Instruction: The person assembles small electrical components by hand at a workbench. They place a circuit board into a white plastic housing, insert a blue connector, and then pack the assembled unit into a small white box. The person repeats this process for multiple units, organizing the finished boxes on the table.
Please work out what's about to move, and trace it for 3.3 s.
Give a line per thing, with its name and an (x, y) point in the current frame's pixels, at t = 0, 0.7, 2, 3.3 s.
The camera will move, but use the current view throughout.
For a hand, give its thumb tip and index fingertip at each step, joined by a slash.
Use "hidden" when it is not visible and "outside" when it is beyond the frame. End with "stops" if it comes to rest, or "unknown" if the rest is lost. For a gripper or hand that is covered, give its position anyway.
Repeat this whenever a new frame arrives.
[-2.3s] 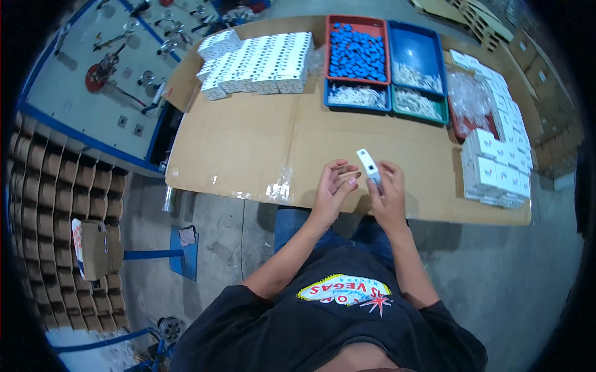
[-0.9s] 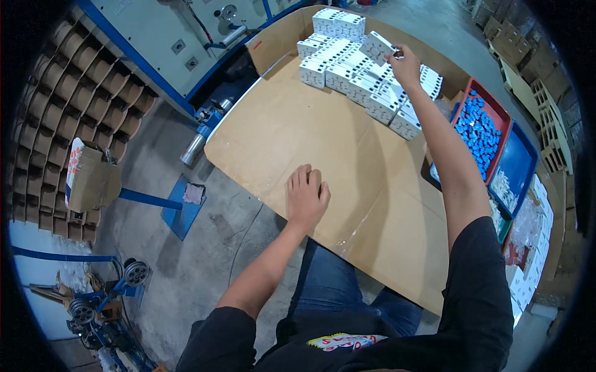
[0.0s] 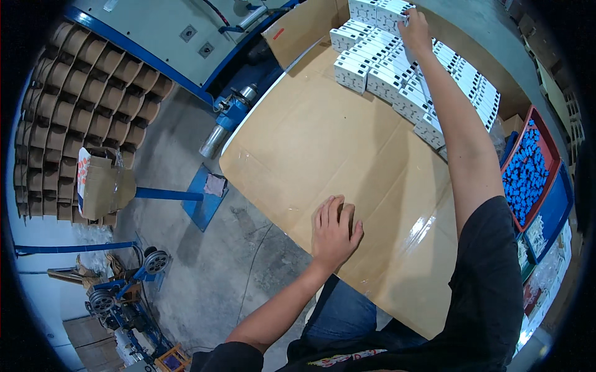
small white printed box: (393, 14) (407, 16) stops
left hand: (359, 222)/(352, 207) (359, 223)/(350, 207) outside unknown
right hand: (400, 21)/(406, 13) (432, 137)/(437, 131) (505, 341)/(510, 342) (518, 321)/(522, 325)

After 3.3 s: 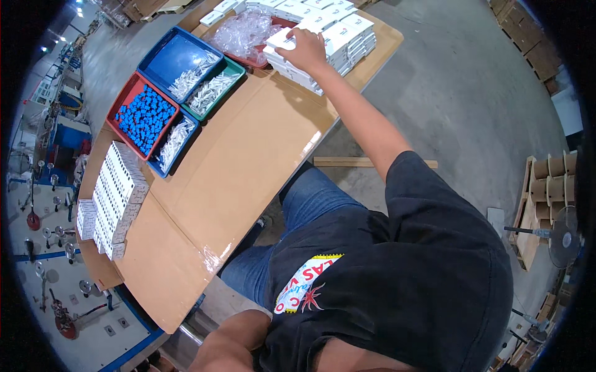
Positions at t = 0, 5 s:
right hand: (278, 52)/(290, 38) (288, 54)/(304, 43)

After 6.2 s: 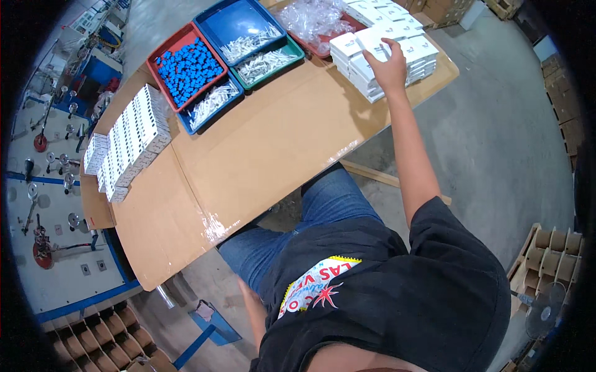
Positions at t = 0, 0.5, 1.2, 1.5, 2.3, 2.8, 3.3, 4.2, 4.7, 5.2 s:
small white box with logo: (376, 51) (358, 60) (300, 137) (299, 135) (283, 128) (319, 101) (372, 28) (373, 34) stops
left hand: (236, 279)/(243, 278) (229, 252)/(236, 251) (238, 252)/(246, 249) (240, 254)/(248, 251) (241, 257)/(250, 255) (244, 260)/(253, 257) (240, 270)/(249, 266) (220, 272)/(217, 273) unknown
right hand: (363, 53)/(384, 40) (349, 78)/(377, 44) (299, 144)/(304, 117) (293, 130)/(295, 125) (285, 117)/(281, 115) (326, 83)/(312, 97) (356, 30)/(380, 20) (361, 34)/(374, 26) (368, 25)/(378, 19) (397, 14)/(406, 12)

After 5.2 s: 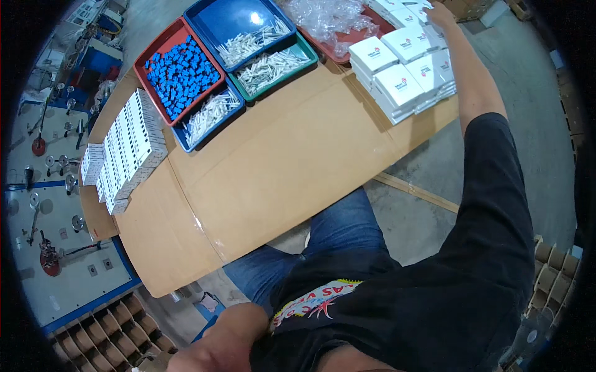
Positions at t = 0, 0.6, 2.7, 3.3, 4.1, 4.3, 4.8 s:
small white box with logo: hidden hidden (475, 16) (487, 58) (375, 59) (363, 102) (341, 117)
right hand: (425, 12)/(435, 11) (423, 15)/(430, 4) (473, 29)/(478, 27) (495, 73)/(506, 77) (393, 64)/(374, 47) (368, 85)/(332, 68) (334, 113)/(304, 102)

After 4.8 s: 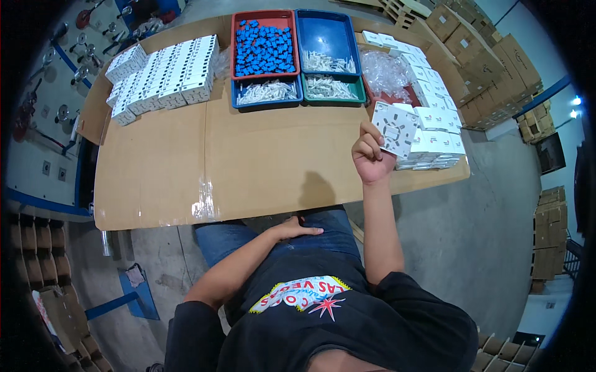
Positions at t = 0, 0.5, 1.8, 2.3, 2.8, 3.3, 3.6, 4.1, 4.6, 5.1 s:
small white box with logo: (394, 129) (338, 126) (273, 184) (272, 185) (266, 173) (263, 176) (266, 178) (270, 180) (260, 187) (262, 197)
left hand: (320, 232)/(300, 222) (317, 218)/(309, 211) (264, 174)/(283, 173) (263, 177)/(278, 174) (271, 175)/(250, 152) (279, 184)/(248, 157) (280, 187)/(248, 159) (293, 206)/(252, 158) (264, 201)/(251, 166) (265, 213)/(250, 172)
right hand: (390, 126)/(379, 111) (344, 137)/(331, 128) (275, 203)/(273, 163) (280, 197)/(272, 165) (272, 191)/(268, 166) (279, 191)/(270, 166) (282, 190)/(272, 167) (270, 186)/(267, 164) (265, 184)/(253, 186) (272, 190)/(257, 196)

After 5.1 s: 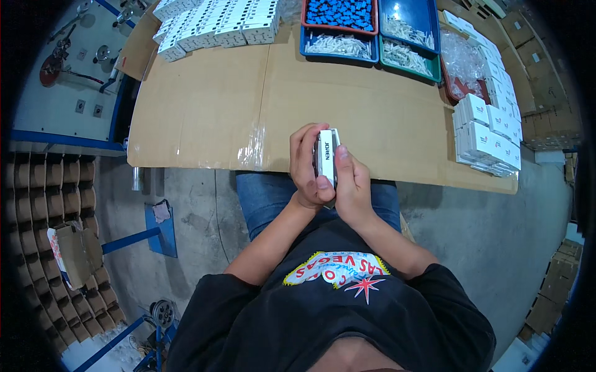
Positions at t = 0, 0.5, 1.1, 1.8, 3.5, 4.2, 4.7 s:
small white box with logo: (327, 156) (339, 148) (339, 150) (331, 144) (323, 147) (325, 139) (330, 149)
left hand: (330, 176)/(317, 125) (310, 124)/(340, 128) (323, 138)/(337, 119) (328, 140)/(329, 124) (313, 133)/(317, 116) (304, 126)/(335, 133) (315, 131)/(333, 131)
right hand: (340, 151)/(319, 154) (343, 175)/(354, 116) (341, 162)/(348, 131) (333, 171)/(337, 135) (343, 165)/(339, 127) (335, 164)/(336, 138) (330, 175)/(337, 138)

